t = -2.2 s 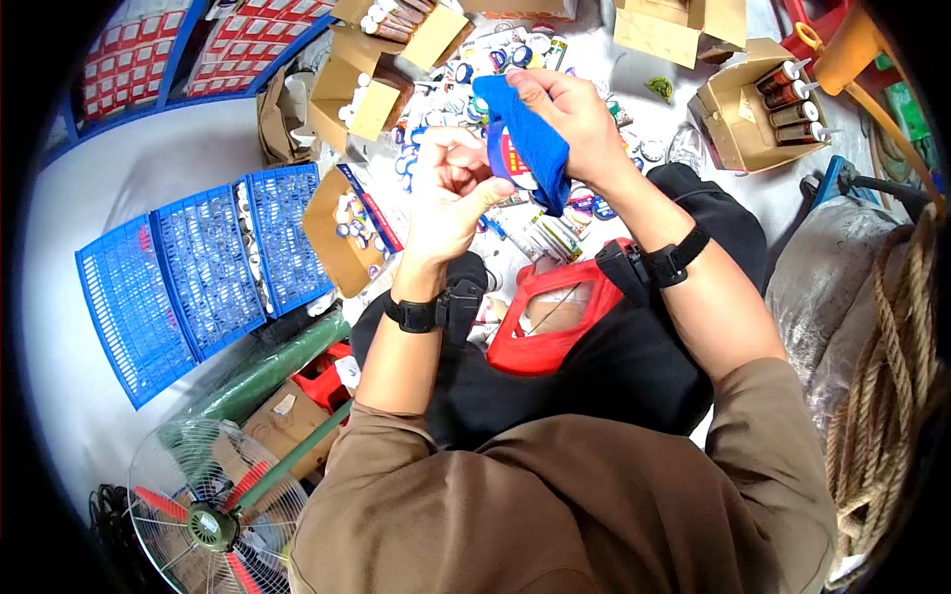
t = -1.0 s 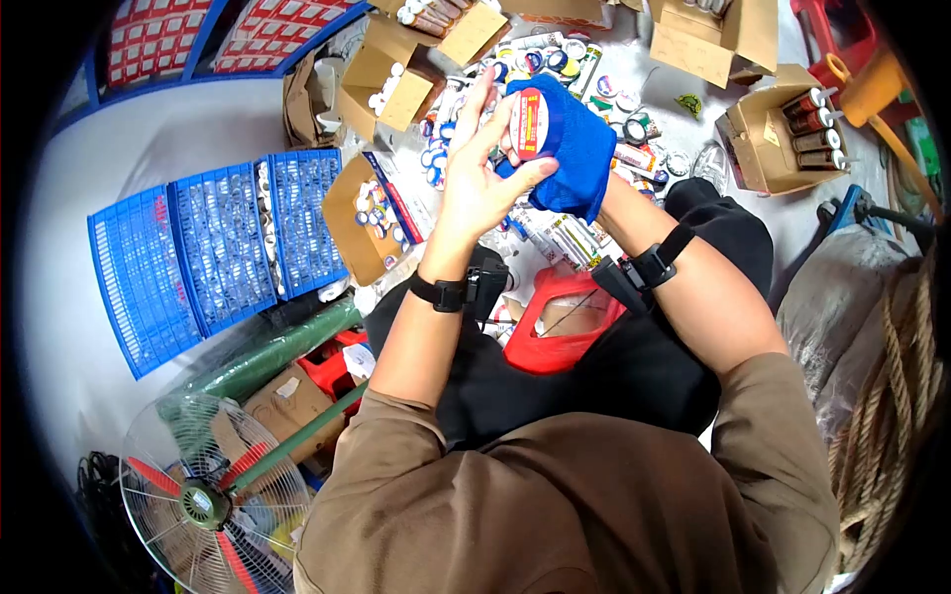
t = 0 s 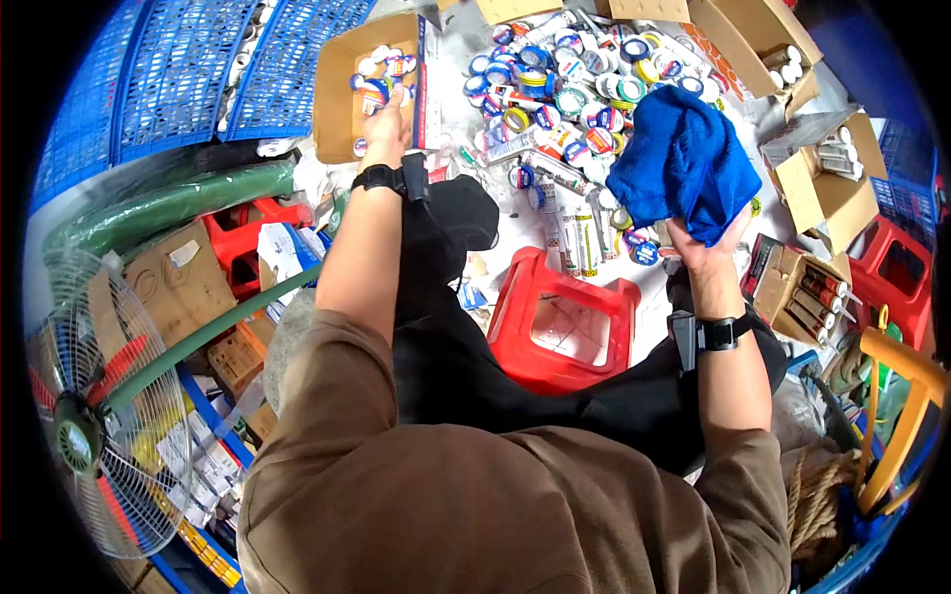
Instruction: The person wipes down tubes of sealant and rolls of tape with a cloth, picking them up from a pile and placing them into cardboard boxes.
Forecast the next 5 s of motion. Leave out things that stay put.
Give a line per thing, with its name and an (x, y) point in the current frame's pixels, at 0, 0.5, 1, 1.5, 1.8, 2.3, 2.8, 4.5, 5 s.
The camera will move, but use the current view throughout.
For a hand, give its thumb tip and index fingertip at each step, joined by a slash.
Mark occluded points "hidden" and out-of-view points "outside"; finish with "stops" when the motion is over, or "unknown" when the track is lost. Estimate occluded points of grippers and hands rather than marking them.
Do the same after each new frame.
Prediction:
blue cloth: (684, 160) (725, 164) (723, 189) (723, 184) (652, 189) (695, 136) (695, 152) (724, 166) (722, 178)
blue tape roll with blue and white label: (522, 175) (522, 175) (527, 173) (650, 164) (659, 155) (679, 134) (700, 141) hidden hidden
left hand: (409, 86)/(403, 102) (546, 202)/(525, 197) (543, 189)/(531, 187) (618, 145)/(633, 151) (637, 169)/(647, 173) (666, 134)/(666, 121) (691, 165)/(706, 105) (524, 230)/(520, 224) (524, 217)/(514, 215)
right hand: (742, 175)/(700, 142) (779, 194)/(746, 162) (780, 213)/(734, 179) (748, 200)/(728, 168) (649, 191)/(667, 163) (727, 138)/(681, 118) (728, 128)/(699, 116) (753, 183)/(720, 171) (755, 203)/(721, 173)

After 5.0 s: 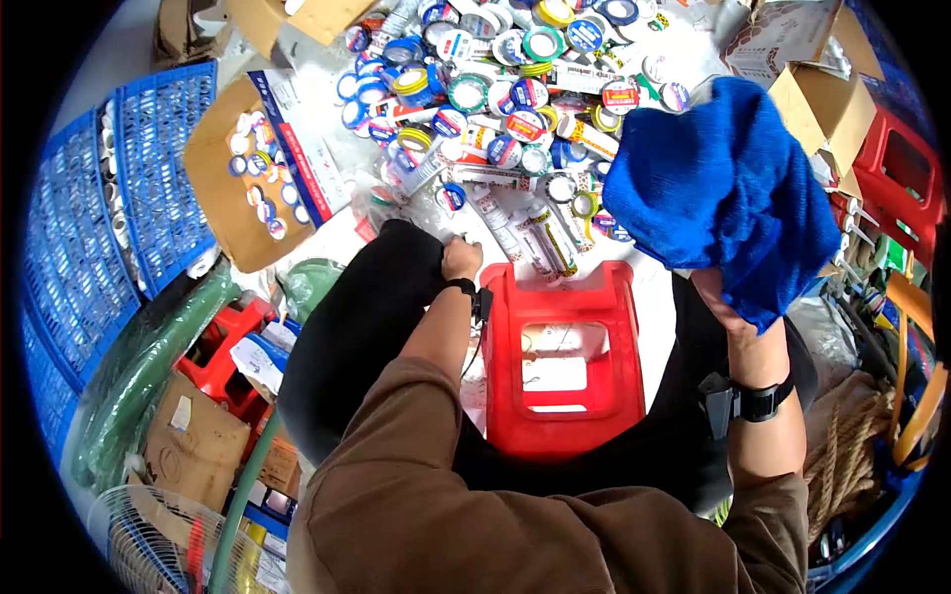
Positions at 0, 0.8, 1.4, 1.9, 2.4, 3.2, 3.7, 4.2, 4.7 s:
blue cloth: (722, 190) (696, 209) (692, 186) (650, 218) (637, 192) (551, 169) (563, 217) (604, 213) (582, 193)
left hand: (472, 240)/(461, 240) (660, 304)/(661, 264) (662, 240)/(653, 167) (682, 178)/(647, 110) (655, 136)/(622, 86) (582, 190)/(517, 143) (601, 185)/(541, 154) (639, 189)/(577, 145) (617, 164)/(543, 128)
right hand: (773, 219)/(722, 189) (759, 191)/(702, 137) (743, 122)/(654, 82) (668, 151)/(610, 142) (658, 171)/(625, 108) (538, 191)/(544, 137) (772, 49)/(767, 45) (725, 57)/(705, 28) (699, 85)/(698, 63)

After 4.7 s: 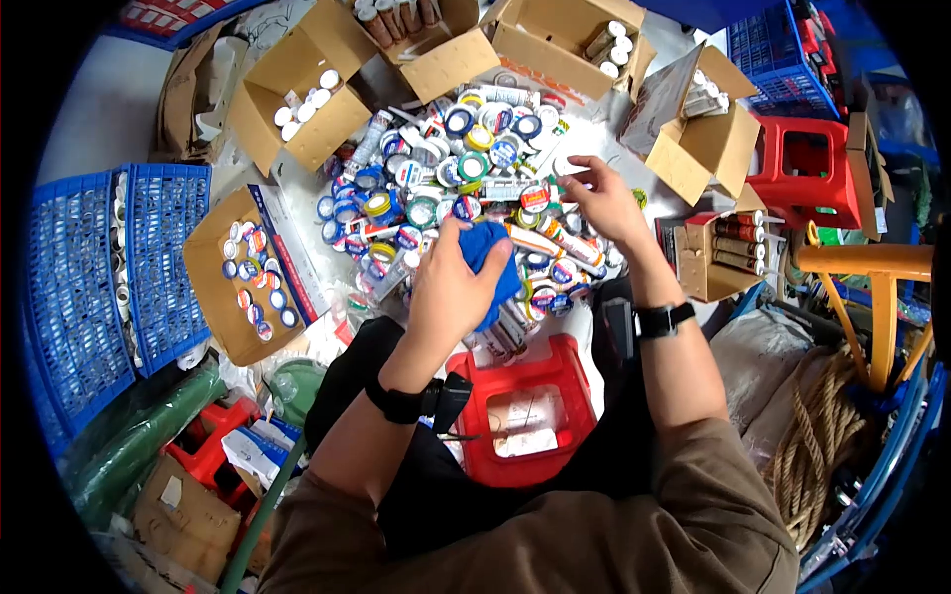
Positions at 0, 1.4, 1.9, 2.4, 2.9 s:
blue cloth: (490, 261) (462, 237) (437, 217) (467, 213) (473, 192)
tape roll with red and white label: (535, 196) (532, 209) (510, 179) (505, 237) (498, 223)
left hand: (505, 241)/(465, 229) (466, 238)/(439, 229) (445, 217)/(418, 192) (461, 224)/(444, 152) (426, 195)/(482, 177)
right hand: (564, 178)/(567, 162) (532, 216)/(529, 194) (499, 198)/(504, 160) (495, 272)/(494, 180) (507, 273)/(524, 189)

